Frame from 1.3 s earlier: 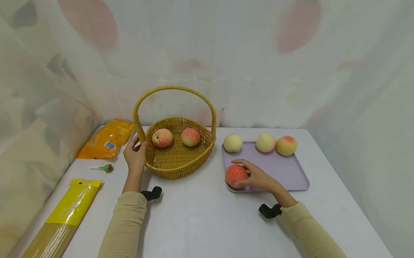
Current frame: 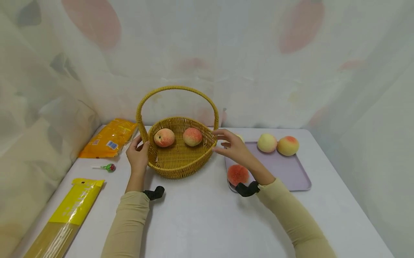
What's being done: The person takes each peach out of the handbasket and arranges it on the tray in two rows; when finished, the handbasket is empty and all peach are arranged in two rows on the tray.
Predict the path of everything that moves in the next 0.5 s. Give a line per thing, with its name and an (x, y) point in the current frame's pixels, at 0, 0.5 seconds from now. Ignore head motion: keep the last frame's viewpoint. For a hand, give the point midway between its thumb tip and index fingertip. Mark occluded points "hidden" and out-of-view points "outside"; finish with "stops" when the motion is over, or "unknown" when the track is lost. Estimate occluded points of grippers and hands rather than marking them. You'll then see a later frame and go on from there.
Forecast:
right hand: (207, 141) (179, 128)

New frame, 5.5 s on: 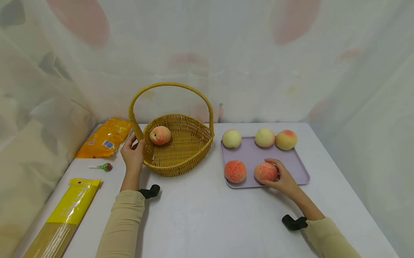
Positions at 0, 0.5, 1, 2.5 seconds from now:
right hand: (260, 171) (263, 165) (256, 148) (154, 120)

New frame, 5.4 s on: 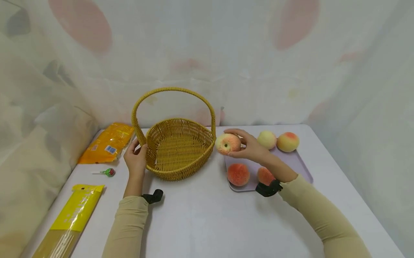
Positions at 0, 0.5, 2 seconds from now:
pink-yellow peach with dark stem: (228, 144) (276, 150) (306, 175)
right hand: (221, 143) (271, 148) (301, 173)

